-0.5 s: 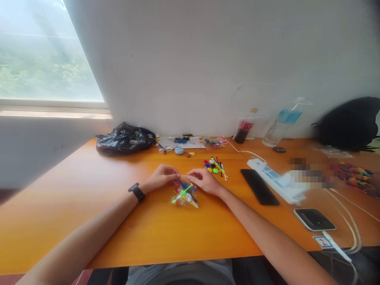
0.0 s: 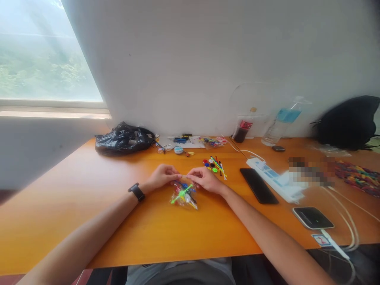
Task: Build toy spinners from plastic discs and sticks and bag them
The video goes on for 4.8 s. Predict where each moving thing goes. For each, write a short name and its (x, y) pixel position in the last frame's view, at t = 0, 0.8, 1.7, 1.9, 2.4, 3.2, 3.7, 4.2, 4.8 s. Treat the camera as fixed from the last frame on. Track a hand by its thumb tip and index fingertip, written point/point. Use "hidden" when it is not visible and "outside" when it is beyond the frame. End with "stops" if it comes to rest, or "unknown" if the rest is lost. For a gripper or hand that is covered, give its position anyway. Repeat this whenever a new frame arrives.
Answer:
clear bag of colorful spinners: (184, 192) (191, 150) (197, 139) stops
bunch of colored plastic discs: (211, 166) (211, 166) (211, 166) (211, 166) (211, 166) (211, 166) (207, 167) (199, 172) (186, 179)
left hand: (183, 177)/(178, 178) (174, 158)/(176, 172) (176, 161)/(176, 172) (177, 162)/(176, 172) (177, 162)/(176, 173) (184, 193)/(176, 195) (187, 185)/(189, 170) (188, 183)/(188, 165) (191, 192)/(190, 166)
right hand: (187, 177)/(188, 181) (204, 141)/(203, 145) (200, 143)/(199, 144) (197, 144)/(194, 143) (185, 143)/(178, 141) (167, 171)/(167, 172) (201, 167)/(202, 158) (188, 176)/(186, 164) (199, 182)/(206, 160)

